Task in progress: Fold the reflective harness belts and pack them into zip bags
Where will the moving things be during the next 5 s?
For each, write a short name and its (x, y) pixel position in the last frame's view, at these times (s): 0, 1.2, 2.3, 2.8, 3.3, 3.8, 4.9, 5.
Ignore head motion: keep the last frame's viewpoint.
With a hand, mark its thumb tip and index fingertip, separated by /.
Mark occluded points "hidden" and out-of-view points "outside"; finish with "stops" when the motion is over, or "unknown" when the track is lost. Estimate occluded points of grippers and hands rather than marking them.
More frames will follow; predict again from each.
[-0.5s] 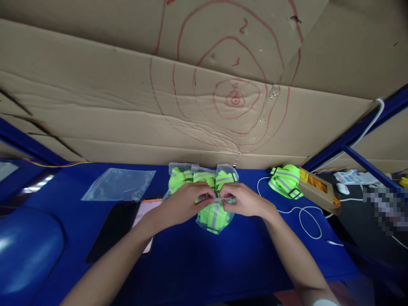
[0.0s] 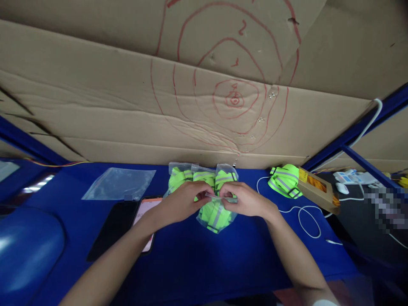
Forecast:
zip bag with folded green harness: (215, 215) (216, 214) (208, 185) (195, 178) stops
zip bag with folded green harness: (226, 176) (226, 176) (226, 176) (226, 176) (224, 224) (213, 249) (198, 239) (199, 238)
left hand: (210, 198)/(213, 199) (213, 194)/(214, 197) (208, 198)/(212, 180) (196, 188)/(194, 177) (225, 217)/(214, 202) (210, 261)/(200, 227) (205, 214)/(209, 213) (202, 212)/(207, 210)
right hand: (225, 203)/(223, 201) (218, 201)/(221, 199) (246, 201)/(242, 195) (236, 211)/(231, 196) (246, 243)/(236, 243) (235, 262)/(234, 235) (225, 214)/(223, 210) (223, 214)/(224, 218)

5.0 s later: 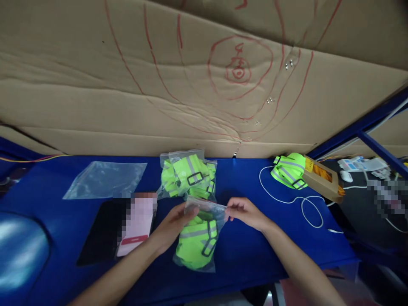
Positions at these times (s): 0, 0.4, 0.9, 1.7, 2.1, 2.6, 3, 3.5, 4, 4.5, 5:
zip bag with folded green harness: (198, 235) (196, 238) (198, 243) (206, 253) (207, 257) (208, 262) (203, 262) (194, 259) (225, 234) (232, 178) (232, 178)
left hand: (200, 210)/(206, 206) (194, 202)/(201, 202) (196, 208)/(204, 200) (201, 240)/(211, 205) (203, 253)/(212, 207) (206, 253)/(213, 207) (205, 248)/(212, 203) (202, 245)/(210, 203) (217, 243)/(217, 211) (236, 225)/(246, 206) (231, 241)/(234, 235)
right hand: (224, 211)/(224, 213) (222, 213)/(223, 214) (221, 215)/(224, 216) (219, 219)/(223, 219) (217, 223)/(220, 223) (214, 223)/(216, 223) (208, 222)/(211, 223) (198, 218)/(197, 218) (236, 204)/(228, 200) (283, 179)/(292, 162) (296, 168)/(295, 159)

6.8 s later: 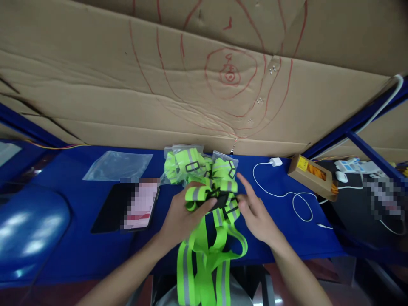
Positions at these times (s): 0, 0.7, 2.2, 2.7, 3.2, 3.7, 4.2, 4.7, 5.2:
neon green reflective harness belt: (212, 225) (218, 237) hidden hidden (228, 238) (231, 236) (229, 235) (228, 233) (230, 227)
left hand: (215, 200)/(211, 191) (224, 218)/(228, 199) unknown
right hand: (235, 201)/(234, 178) (249, 214)/(234, 186) unknown

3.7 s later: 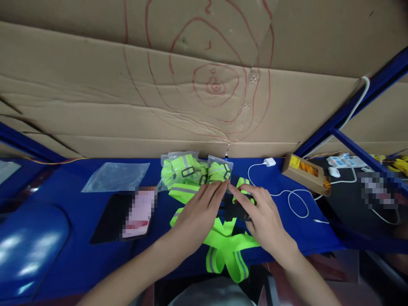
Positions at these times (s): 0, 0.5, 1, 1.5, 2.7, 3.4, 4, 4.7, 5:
neon green reflective harness belt: (224, 234) (223, 233) (223, 232) (221, 224) (209, 220) (202, 219) (198, 207) (203, 199) (203, 197)
left hand: (201, 208)/(230, 182) (201, 202)/(223, 177) (206, 205)/(224, 183) (224, 230)/(219, 176) (207, 199)/(210, 199) (209, 195)/(210, 183) (194, 203)/(207, 180) (202, 173)/(202, 160) (199, 170)/(203, 168)
right hand: (257, 211)/(232, 186) (254, 209)/(230, 182) (247, 211)/(225, 191) (238, 208)/(234, 178) (207, 197)/(205, 197) (206, 209)/(197, 172) (204, 168)/(199, 166) (204, 171)/(204, 165) (205, 172)/(206, 172)

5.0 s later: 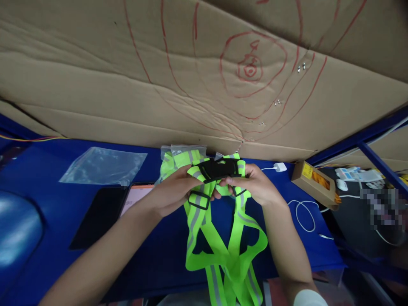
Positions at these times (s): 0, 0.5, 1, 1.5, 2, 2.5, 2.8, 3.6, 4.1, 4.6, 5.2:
neon green reflective harness belt: (221, 217) (222, 215) (221, 217) (230, 226) (233, 221) (234, 224) (228, 222) (226, 227) (228, 228) (227, 223) (224, 217)
left hand: (220, 182)/(222, 177) (229, 187)/(224, 166) (226, 190)/(224, 174) (239, 206)/(239, 186) (243, 214)/(245, 202) (224, 223)/(235, 163) (239, 212)/(239, 182) (238, 205)/(234, 185) (216, 218)/(235, 198) (231, 205)/(231, 184) (230, 194)/(228, 177)
right hand: (225, 183)/(224, 181) (224, 178)/(221, 170) (224, 184)/(219, 162) (231, 192)/(228, 177) (239, 186)/(237, 168) (247, 189)/(245, 163) (232, 185)/(231, 170) (227, 199)/(221, 174) (239, 206)/(220, 201) (229, 195)/(224, 157) (219, 188)/(214, 172)

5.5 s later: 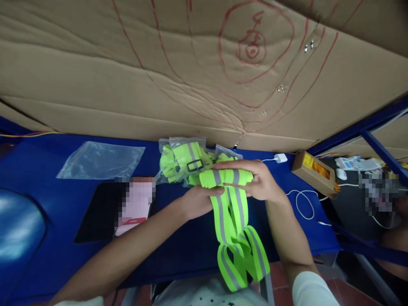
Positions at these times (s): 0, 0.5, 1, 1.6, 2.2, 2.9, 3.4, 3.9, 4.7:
neon green reflective harness belt: (229, 208) (223, 188) (225, 193) (224, 190) (216, 178) (217, 177) (222, 178) (238, 191) (219, 181)
left hand: (224, 189)/(230, 185) (226, 187)/(226, 162) (223, 193)/(228, 152) (220, 176)/(223, 157) (213, 173)/(199, 145) (227, 188)/(218, 143) (232, 188)/(226, 174) (202, 181)/(230, 181) (226, 205)/(226, 161)
right hand: (227, 186)/(216, 168) (237, 195)/(229, 144) (223, 192)/(213, 170) (228, 202)/(213, 180) (227, 176)/(211, 161) (215, 181)/(213, 157) (223, 185)/(224, 163) (235, 191)/(228, 180) (225, 190)/(219, 142)

